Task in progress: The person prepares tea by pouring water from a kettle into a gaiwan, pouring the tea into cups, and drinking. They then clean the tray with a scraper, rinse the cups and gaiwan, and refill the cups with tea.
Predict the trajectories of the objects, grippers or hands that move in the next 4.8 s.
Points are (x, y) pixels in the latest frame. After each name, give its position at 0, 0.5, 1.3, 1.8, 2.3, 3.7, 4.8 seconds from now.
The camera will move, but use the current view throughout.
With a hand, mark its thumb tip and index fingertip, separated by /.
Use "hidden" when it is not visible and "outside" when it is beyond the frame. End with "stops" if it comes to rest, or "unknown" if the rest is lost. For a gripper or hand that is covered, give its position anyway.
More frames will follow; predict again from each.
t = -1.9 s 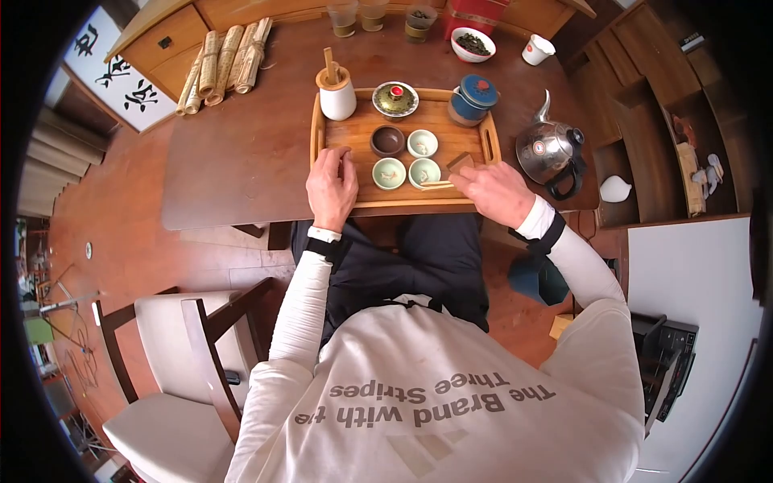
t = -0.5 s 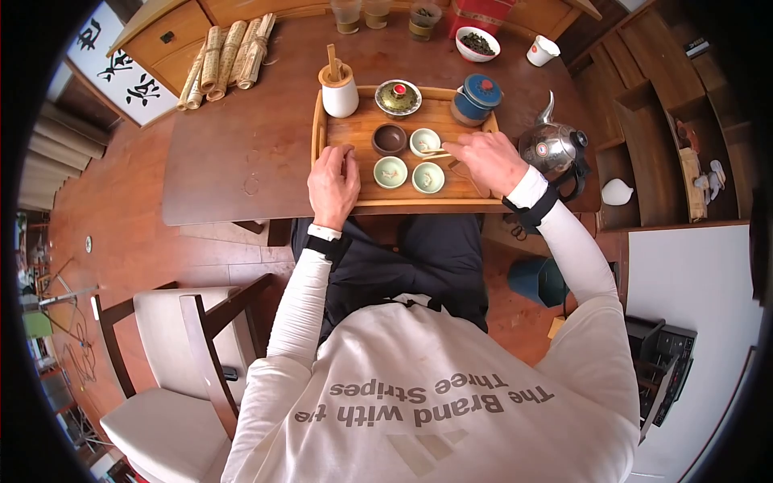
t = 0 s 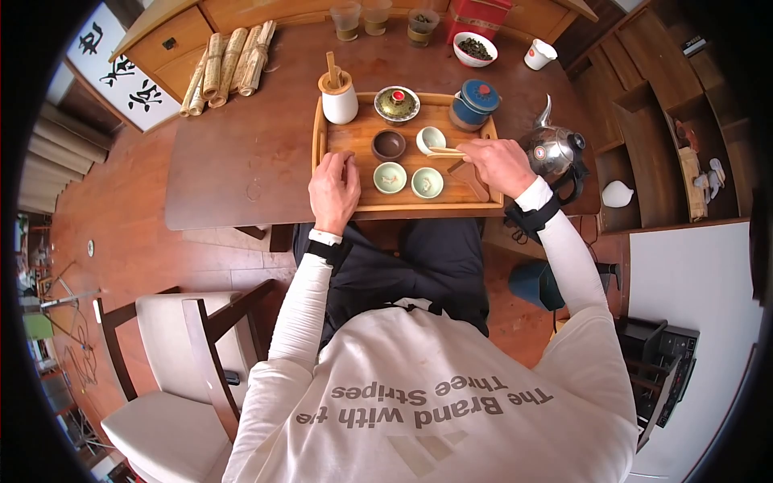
bamboo tea tongs: (449, 152) (458, 143) (521, 108) (477, 137) (446, 158) (407, 152) (406, 151)
pale whitish-green teacup: (430, 140) (433, 123) (506, 69) (456, 113) (428, 145) (417, 146) (417, 146)
right hand: (475, 158)/(464, 150) (470, 158)/(464, 145) (522, 139)/(506, 115) (489, 155)/(483, 142) (468, 162)/(460, 156) (438, 148)/(420, 142) (427, 144)/(425, 141)

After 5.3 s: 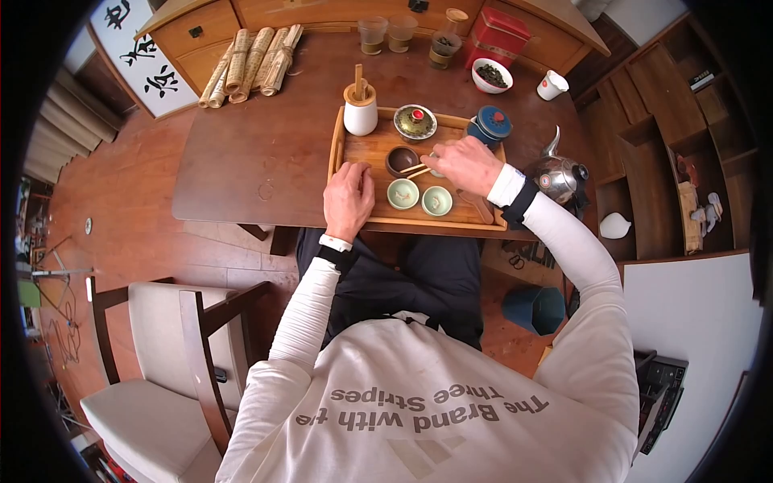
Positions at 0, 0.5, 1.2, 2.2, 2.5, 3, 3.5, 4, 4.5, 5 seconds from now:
bamboo tea tongs: (418, 170) (420, 172) (431, 153) (419, 165) (421, 164) (424, 181) (420, 201) (418, 208) stops
dark brown teacup: (402, 162) (403, 164) (403, 136) (401, 152) (399, 158) stops
right hand: (441, 166)/(434, 159) (442, 170)/(443, 167) (444, 166)/(429, 166) (435, 171)/(437, 163) (440, 171)/(440, 165) (442, 185)/(446, 181) (441, 204)/(439, 197) (448, 208)/(435, 203) (445, 212)/(432, 209) (452, 210)/(435, 204)

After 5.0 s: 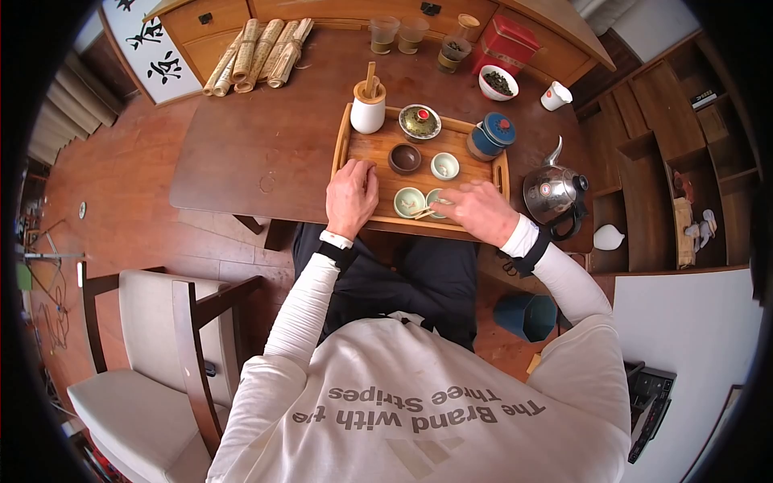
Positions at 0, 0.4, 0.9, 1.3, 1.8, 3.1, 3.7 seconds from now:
light green teacup: (409, 202) (410, 203) (408, 201) (407, 191) (406, 192) (408, 180) (409, 191)

